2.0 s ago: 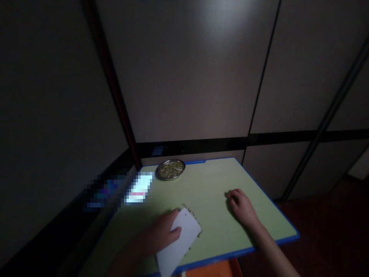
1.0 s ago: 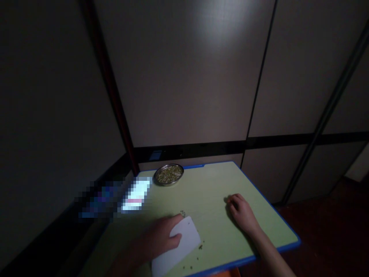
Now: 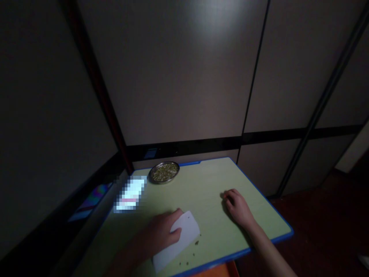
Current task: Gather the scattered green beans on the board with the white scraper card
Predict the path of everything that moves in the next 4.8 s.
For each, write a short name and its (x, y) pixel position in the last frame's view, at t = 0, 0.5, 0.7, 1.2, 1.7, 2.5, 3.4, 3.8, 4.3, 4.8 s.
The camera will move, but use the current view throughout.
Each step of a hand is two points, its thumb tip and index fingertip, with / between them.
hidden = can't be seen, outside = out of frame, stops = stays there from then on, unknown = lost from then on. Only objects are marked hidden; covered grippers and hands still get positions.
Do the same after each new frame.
white scraper card: (178, 240) (180, 238) (179, 238) (187, 237) (195, 239) (203, 239) (204, 244) stops
small batch of green beans: (193, 251) (193, 251) (193, 251) (192, 254) (195, 258) (200, 263) (202, 264) (201, 265) (200, 265) hidden
left hand: (179, 231)/(183, 221) (181, 229)/(184, 223) (180, 228)/(183, 222) (187, 227)/(189, 224) (197, 229)/(198, 225) (207, 231)/(205, 228) (210, 236)/(208, 232) (212, 238)/(209, 234) stops

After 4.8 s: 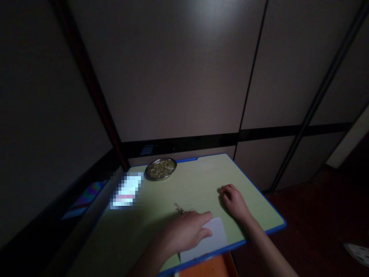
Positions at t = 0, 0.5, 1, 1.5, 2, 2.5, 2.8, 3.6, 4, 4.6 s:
white scraper card: (203, 240) (203, 240) (164, 210) (154, 212) (177, 219) (185, 218) (201, 199) (187, 199) (186, 197) (184, 200)
scattered green beans: (179, 209) (179, 209) (179, 209) (179, 209) (179, 209) (179, 209) (179, 209) (179, 209) (179, 209) (176, 217)
left hand: (210, 234)/(206, 230) (209, 234)/(206, 230) (161, 197)/(162, 199) (147, 195)/(148, 202) (176, 208)/(174, 214) (173, 201)/(174, 210) (156, 196)/(158, 201) (153, 203)/(151, 204) stops
right hand: (225, 195)/(221, 194) (225, 195)/(221, 195) (225, 195)/(221, 195) (224, 195)/(220, 195) (189, 204)/(185, 197) (186, 209)/(187, 208) (198, 187)/(200, 189) (181, 191)/(189, 187) (181, 192)/(188, 188) (179, 194)/(187, 191)

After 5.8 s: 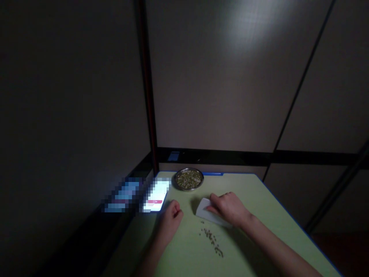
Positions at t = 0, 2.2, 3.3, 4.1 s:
white scraper card: (212, 213) (215, 221) stops

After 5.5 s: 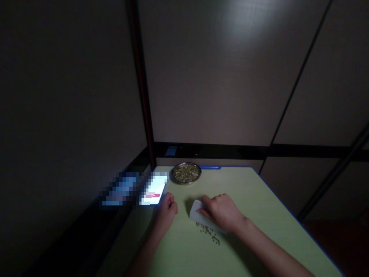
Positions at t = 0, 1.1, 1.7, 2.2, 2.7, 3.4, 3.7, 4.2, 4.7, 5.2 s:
white scraper card: (206, 217) (210, 213) (221, 199) (224, 205) (218, 197) (215, 199) (215, 197) (209, 200) (226, 207) (211, 202)
right hand: (202, 209)/(207, 207) (206, 204)/(211, 202) (220, 189)/(224, 190) (229, 193)/(227, 192) (225, 187)/(224, 186) (222, 189)/(221, 189) (222, 188)/(220, 187) (218, 191)/(216, 189) (233, 197)/(232, 191) (218, 193)/(218, 188)

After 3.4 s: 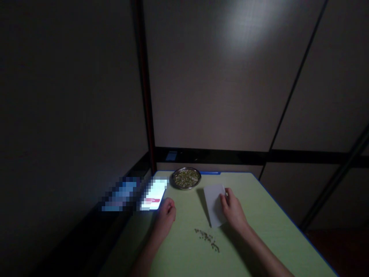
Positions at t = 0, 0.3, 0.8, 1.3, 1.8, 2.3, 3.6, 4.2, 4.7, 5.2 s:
white scraper card: (215, 205) (215, 202) (209, 205) (226, 213) (211, 208) (201, 206) (183, 211) (186, 207) (182, 214) (178, 230)
left hand: (174, 209)/(173, 209) (174, 210)/(173, 209) (174, 209)/(173, 209) (174, 208)/(173, 209) (174, 209)/(172, 209) (172, 209)/(171, 208) (143, 222)/(140, 222) (144, 222)/(141, 222) (143, 223)/(140, 222) (140, 223)/(141, 225)
right hand: (222, 194)/(221, 194) (222, 193)/(220, 192) (218, 196)/(216, 194) (234, 203)/(232, 197) (218, 198)/(218, 193) (207, 196)/(208, 196) (185, 198)/(188, 197) (187, 194)/(190, 193) (179, 202)/(185, 199) (173, 216)/(181, 211)

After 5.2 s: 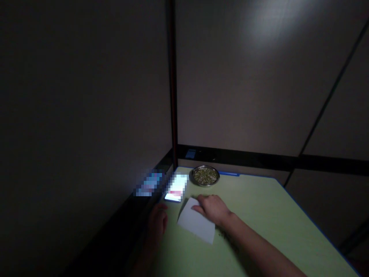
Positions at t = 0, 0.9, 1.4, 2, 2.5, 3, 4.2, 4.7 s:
white scraper card: (197, 221) (200, 215) (197, 226) (193, 246) (192, 252) (190, 259) (188, 265) (242, 210)
right hand: (193, 207)/(200, 204) (198, 202)/(204, 200) (192, 214)/(199, 209) (186, 234)/(193, 222) (184, 240)/(193, 228) (183, 246)/(192, 232) (180, 255)/(193, 243) (247, 198)/(250, 206)

